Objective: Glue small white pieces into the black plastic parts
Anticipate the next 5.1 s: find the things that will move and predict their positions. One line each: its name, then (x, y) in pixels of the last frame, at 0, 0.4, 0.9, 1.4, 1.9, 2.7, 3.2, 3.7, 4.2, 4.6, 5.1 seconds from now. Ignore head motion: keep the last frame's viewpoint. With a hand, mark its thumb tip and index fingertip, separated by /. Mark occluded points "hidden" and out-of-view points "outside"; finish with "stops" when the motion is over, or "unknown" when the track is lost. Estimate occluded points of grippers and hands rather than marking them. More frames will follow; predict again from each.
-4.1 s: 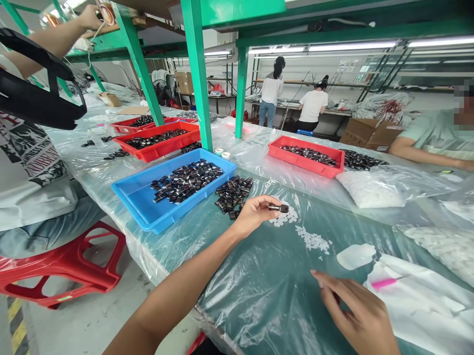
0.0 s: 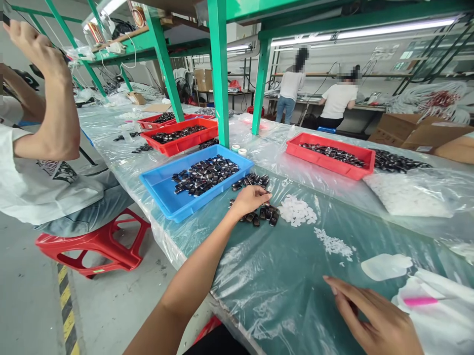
translucent glue bottle: (386, 266) (386, 266) (386, 266) (386, 266) (384, 266) (400, 285) (384, 278) (379, 282) (376, 282) stops
black plastic part: hidden hidden (276, 209) (292, 204) (302, 212) (329, 260) (323, 253) (321, 258) stops
left hand: (274, 195)/(269, 199) (259, 204)/(263, 202) (275, 210)/(274, 209) (291, 202)/(294, 200) (305, 217)/(308, 210) (338, 274)/(344, 264) (332, 267)/(336, 257) (330, 270)/(337, 260) (329, 270)/(336, 260) (328, 270)/(336, 260) (327, 273)/(330, 262)
right hand: (342, 299)/(327, 281) (340, 300)/(327, 281) (345, 299)/(334, 283) (420, 280)/(459, 263) (381, 269)/(399, 260) (421, 281)/(383, 261) (404, 275)/(384, 281) (388, 275)/(372, 272) (374, 277)/(375, 272) (375, 278)/(374, 272) (371, 282)/(373, 276)

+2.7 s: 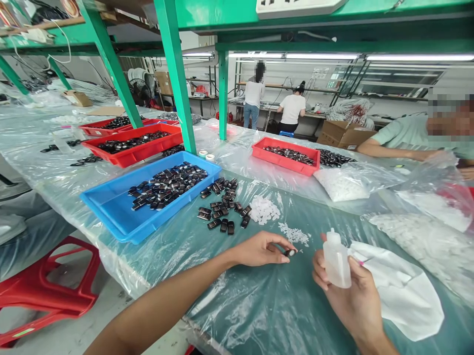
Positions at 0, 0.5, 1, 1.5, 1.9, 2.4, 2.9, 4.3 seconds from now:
translucent glue bottle: (336, 261) (328, 258) (325, 262) (323, 263) (323, 263) (321, 266) stops
left hand: (293, 264)/(299, 253) (290, 258)/(294, 248) (289, 261)/(295, 250) (288, 262)/(294, 251) (288, 262)/(294, 251) (288, 265)/(290, 253) (287, 257)/(297, 251) (289, 262)/(292, 251)
right hand: (349, 254)/(325, 244) (340, 252)/(328, 260) (329, 254)/(320, 254) (320, 259)/(322, 254) (321, 260)/(322, 254) (319, 264)/(321, 258) stops

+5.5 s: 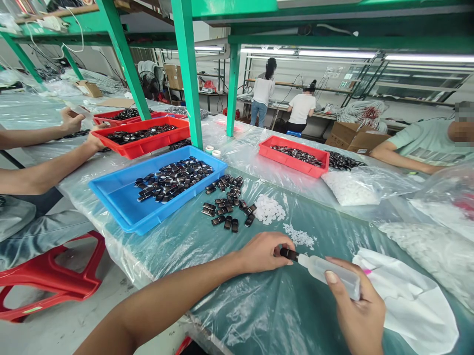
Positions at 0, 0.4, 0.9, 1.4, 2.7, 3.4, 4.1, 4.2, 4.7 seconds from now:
right hand: (328, 268)/(330, 265) (330, 267)/(330, 263) (331, 267)/(329, 264) (328, 271)/(330, 266) (326, 278)/(330, 268) (326, 276)/(330, 265) (329, 275)/(331, 267) (332, 274)/(331, 266) (354, 260)/(331, 256)

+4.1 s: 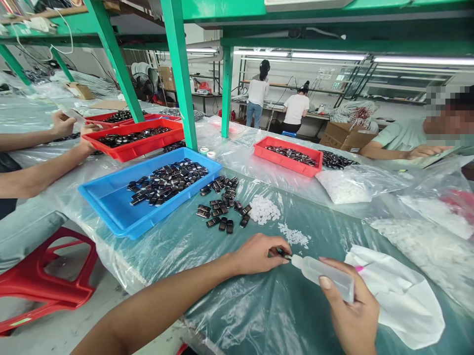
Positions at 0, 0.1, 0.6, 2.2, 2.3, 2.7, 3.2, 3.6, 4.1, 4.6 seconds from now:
translucent glue bottle: (324, 275) (325, 275) (327, 264) (334, 249) stops
black plastic part: (282, 252) (282, 253) (284, 251) (286, 260) (287, 265) (286, 271) (287, 273) (287, 266) (291, 258) (291, 259)
small white piece: hidden hidden hidden hidden hidden hidden hidden (282, 223) (301, 255) (302, 258)
left hand: (288, 262)/(293, 258) (288, 263)/(293, 258) (293, 265)/(294, 255) (294, 274)/(295, 266) (294, 279)/(296, 270) (289, 285)/(294, 276) (290, 288)/(295, 278) (293, 281)/(297, 273) (298, 268)/(304, 262) (297, 268)/(303, 262)
right hand: (321, 274)/(323, 265) (323, 272)/(323, 264) (345, 257)/(323, 254) unknown

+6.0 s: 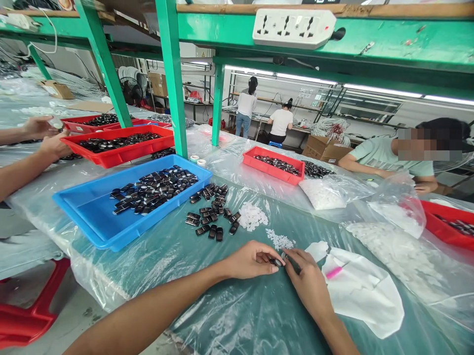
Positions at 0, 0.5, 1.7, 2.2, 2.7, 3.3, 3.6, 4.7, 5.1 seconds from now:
black plastic part: (276, 261) (277, 260) (268, 247) (270, 253) (276, 259) (275, 258) (274, 260) (262, 257) hidden
small white piece: (295, 254) (292, 254) hidden (287, 254) (284, 258) (281, 258) (280, 260) hidden hidden
left hand: (281, 271)/(288, 267) (284, 270)/(287, 265) (277, 252)/(278, 257) (280, 263)/(284, 259) (282, 270)/(287, 269) (281, 266)/(286, 268) (284, 266)/(289, 268) (276, 271)/(276, 255) (197, 192)/(198, 185)
right hand: (288, 260)/(281, 250) (294, 260)/(292, 253) (289, 259)/(285, 245) (290, 259)/(287, 254) (287, 264)/(286, 255) (285, 268)/(283, 258) (285, 268)/(284, 258) (284, 266)/(284, 252) (280, 272)/(277, 256)

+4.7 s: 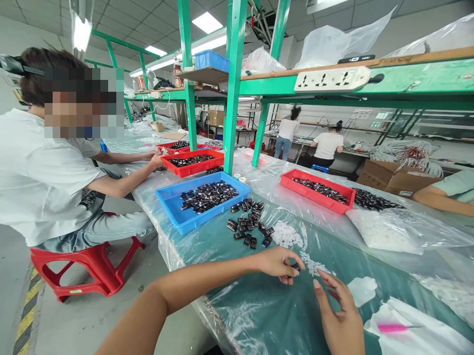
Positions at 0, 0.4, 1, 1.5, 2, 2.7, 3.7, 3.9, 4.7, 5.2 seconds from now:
left hand: (307, 282)/(309, 271) (242, 200)/(242, 195) (247, 206)/(244, 202) (247, 217)/(246, 215) (265, 219)/(265, 216) (255, 238)/(258, 233) (251, 222)/(261, 224) (248, 221)/(256, 221) (272, 249)/(269, 242) (274, 235)/(279, 239)
right hand: (317, 283)/(319, 272) (312, 286)/(311, 273) (306, 286)/(301, 276) (300, 288)/(293, 279) (306, 287)/(299, 279) (302, 289)/(295, 279) stops

